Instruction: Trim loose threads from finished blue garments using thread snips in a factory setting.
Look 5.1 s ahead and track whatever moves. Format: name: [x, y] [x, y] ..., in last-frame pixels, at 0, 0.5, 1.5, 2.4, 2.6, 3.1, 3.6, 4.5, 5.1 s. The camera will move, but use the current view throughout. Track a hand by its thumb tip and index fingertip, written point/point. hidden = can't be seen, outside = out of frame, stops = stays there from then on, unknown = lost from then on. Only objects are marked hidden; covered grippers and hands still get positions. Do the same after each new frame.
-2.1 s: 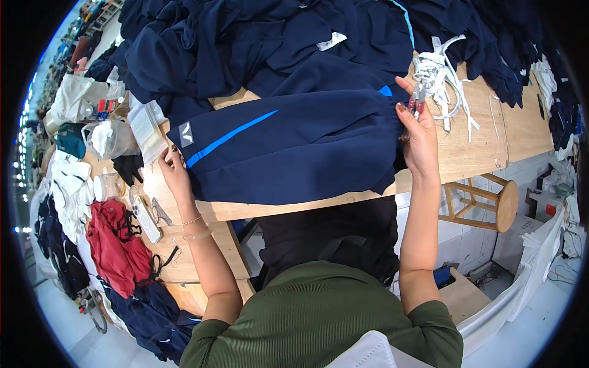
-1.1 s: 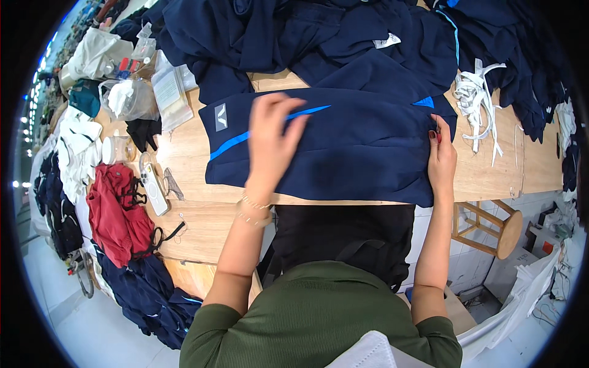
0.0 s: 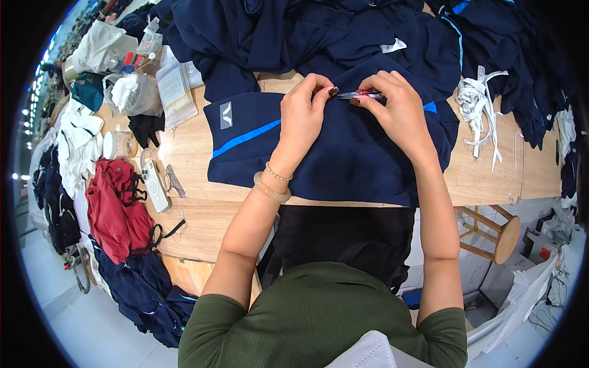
red-handled thread snips: [360, 95] [359, 95] [395, 138] [380, 117] [495, 123] [506, 141] [439, 162] [391, 146] hidden
navy shorts with blue stripe: [331, 150] [333, 149] [320, 148] [362, 154] [390, 145] [391, 137] [378, 149] [374, 134] [525, 171]
left hand: [326, 88]/[327, 87] [326, 87]/[327, 87] [199, 153]/[208, 157] [321, 117]/[319, 68] [324, 143]/[315, 124] [289, 93]/[298, 79] [312, 156]/[317, 127] [328, 145]/[318, 119] [347, 153]/[357, 147]
right hand: [358, 99]/[367, 95] [356, 99]/[366, 95] [400, 130]/[396, 125] [342, 113]/[343, 99] [473, 103]/[473, 100] [486, 132]/[491, 137] [426, 146]/[426, 134] [372, 160]/[388, 125] unknown

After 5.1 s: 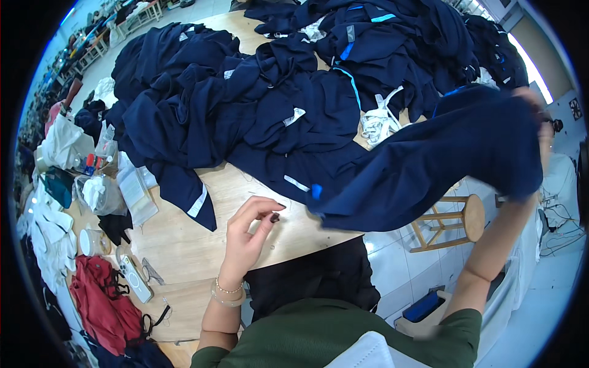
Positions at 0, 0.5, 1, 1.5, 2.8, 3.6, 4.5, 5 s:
red-handled thread snips: [549, 122] hidden hidden hidden [372, 174] [344, 97] [480, 75] [376, 121]
navy shorts with blue stripe: [437, 161] [449, 187] [454, 199] [489, 88] hidden hidden hidden hidden
navy shorts with white stripes: [189, 115] [189, 115] [189, 115] [189, 115] [201, 118] [247, 33] [303, 128] [307, 178]
left hand: [274, 216]/[280, 210] [261, 223]/[265, 220] [273, 221]/[279, 218] [261, 230]/[267, 225] [150, 4]/[152, 19] outside [147, 72]/[153, 74] [278, 137]/[268, 134]

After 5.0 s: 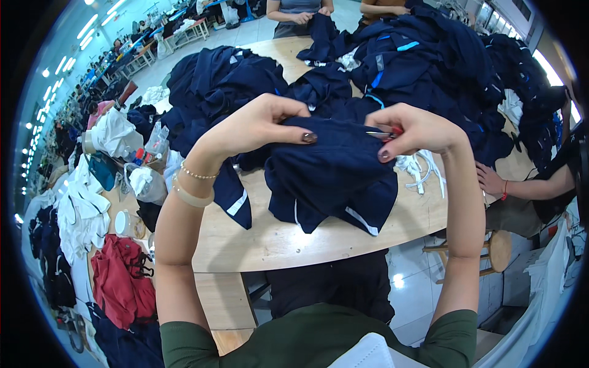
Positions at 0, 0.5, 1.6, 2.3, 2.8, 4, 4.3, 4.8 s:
red-handled thread snips: [387, 133] [336, 150] [366, 175] [359, 180] [349, 191] [343, 190] stops
left hand: [309, 142]/[302, 140] [329, 202]/[332, 199] [322, 203]/[318, 191] [322, 203]/[321, 202] [322, 201]/[323, 196] [321, 203]/[323, 196] stops
right hand: [380, 164]/[379, 146] [328, 163]/[329, 151] [351, 173]/[352, 177] [351, 182]/[352, 178] [343, 197]/[349, 185] [338, 196]/[344, 185] stops

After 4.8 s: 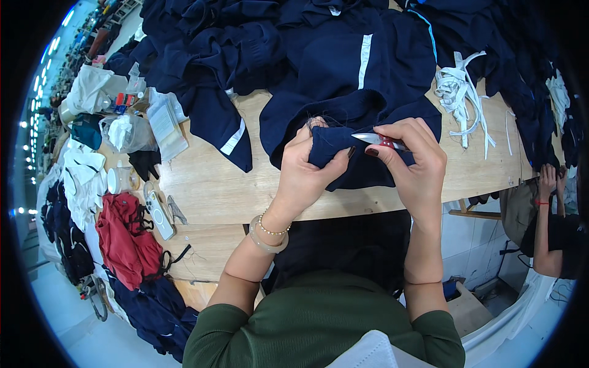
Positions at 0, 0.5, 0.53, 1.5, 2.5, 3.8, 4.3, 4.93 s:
red-handled thread snips: [379, 141] [416, 125] [414, 128] [417, 124] [369, 168] [353, 142] [348, 137] [346, 139]
left hand: [345, 154]/[350, 143] [349, 168]/[358, 149] [349, 168]/[358, 149] [362, 167]/[365, 151] [339, 153]/[334, 158] [318, 141]/[322, 142] [318, 139]/[319, 140] [310, 136]/[312, 138]
right hand: [371, 147]/[383, 133] [386, 124]/[390, 118] [382, 129]/[386, 121] [388, 129]/[376, 110] [360, 161]/[357, 148] [356, 147]/[362, 137] [350, 142]/[359, 133] [348, 142]/[354, 133]

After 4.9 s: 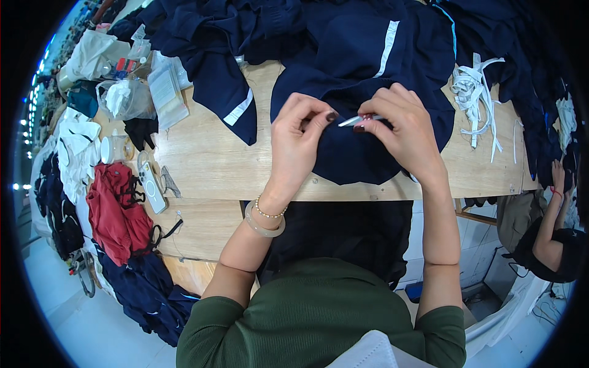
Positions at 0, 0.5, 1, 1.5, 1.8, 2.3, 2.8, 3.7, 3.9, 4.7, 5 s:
red-handled thread snips: [363, 120] [391, 151] [370, 131] [411, 114] [433, 108] hidden [404, 87] [401, 91] [389, 118] [372, 138] [371, 138]
navy shorts with white stripes: [361, 103] [361, 105] [360, 106] [364, 103] [373, 114] [359, 17] [350, 114] [352, 118] stops
left hand: [325, 112]/[326, 114] [300, 134]/[296, 132] [328, 156]/[324, 123] [345, 157]/[349, 121] [349, 158]/[378, 69] unknown
right hand: [364, 123]/[371, 114] [367, 144]/[364, 133] [363, 135]/[358, 127] [384, 102]/[376, 86] [404, 130]/[394, 120] unknown

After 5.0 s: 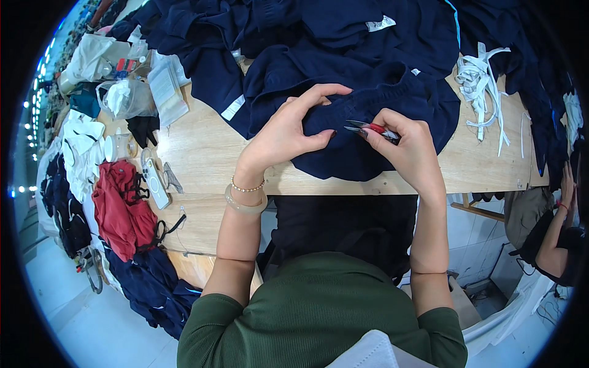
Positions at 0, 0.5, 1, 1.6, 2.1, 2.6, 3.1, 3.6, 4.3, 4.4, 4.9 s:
red-handled thread snips: [371, 130] [370, 127] [370, 127] [371, 126] [368, 125] [402, 101] [381, 121] [359, 127] [404, 98] [416, 100] [354, 131]
right hand: [368, 132]/[373, 134] [368, 131]/[373, 132] [367, 130]/[374, 132] [368, 130]/[377, 132] [363, 130]/[369, 133] [407, 98]/[400, 104] [353, 115]/[356, 114] [350, 125]/[350, 117] [386, 102]/[371, 109] [401, 104]/[385, 109] [358, 124]/[359, 114]

